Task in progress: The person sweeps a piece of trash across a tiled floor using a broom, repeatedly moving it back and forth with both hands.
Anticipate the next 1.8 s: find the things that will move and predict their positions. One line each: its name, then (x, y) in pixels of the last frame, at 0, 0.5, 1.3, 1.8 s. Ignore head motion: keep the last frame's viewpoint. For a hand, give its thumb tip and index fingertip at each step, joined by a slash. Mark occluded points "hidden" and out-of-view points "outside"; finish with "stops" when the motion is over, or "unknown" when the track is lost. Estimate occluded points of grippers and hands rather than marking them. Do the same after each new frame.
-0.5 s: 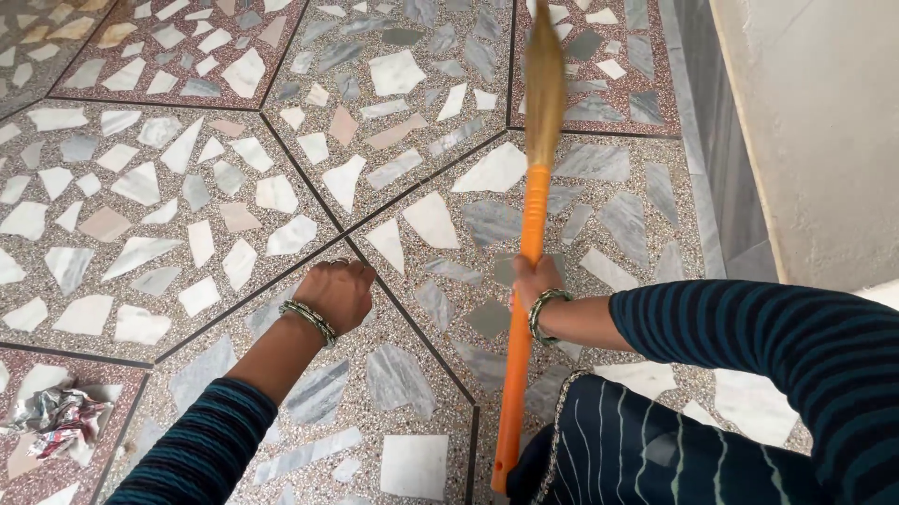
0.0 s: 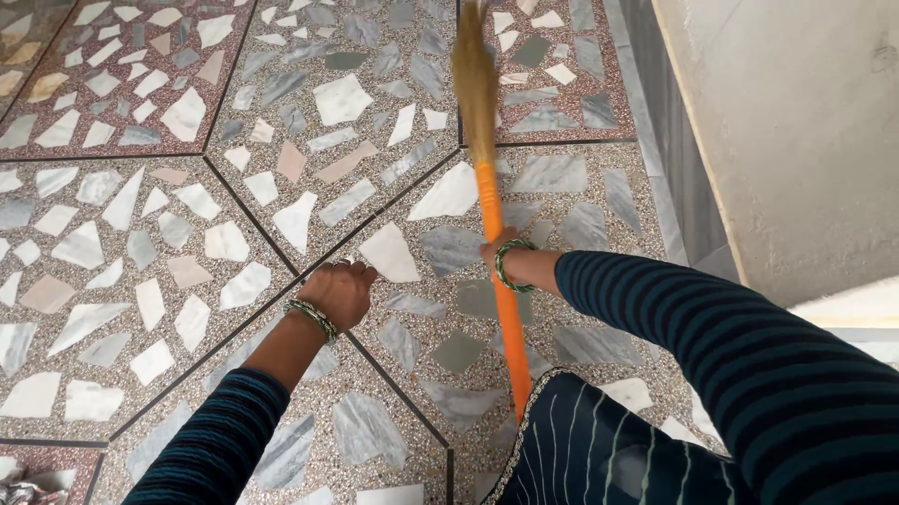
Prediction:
grass broom with orange handle: (489, 199) (366, 241) (339, 280) (357, 250)
left hand: (362, 291)/(363, 281) (374, 288)/(375, 279) (353, 343)/(355, 334) (364, 338)/(365, 333)
right hand: (479, 244)/(497, 246) (403, 292)/(418, 286) (372, 324)/(383, 318) (399, 293)/(420, 277)

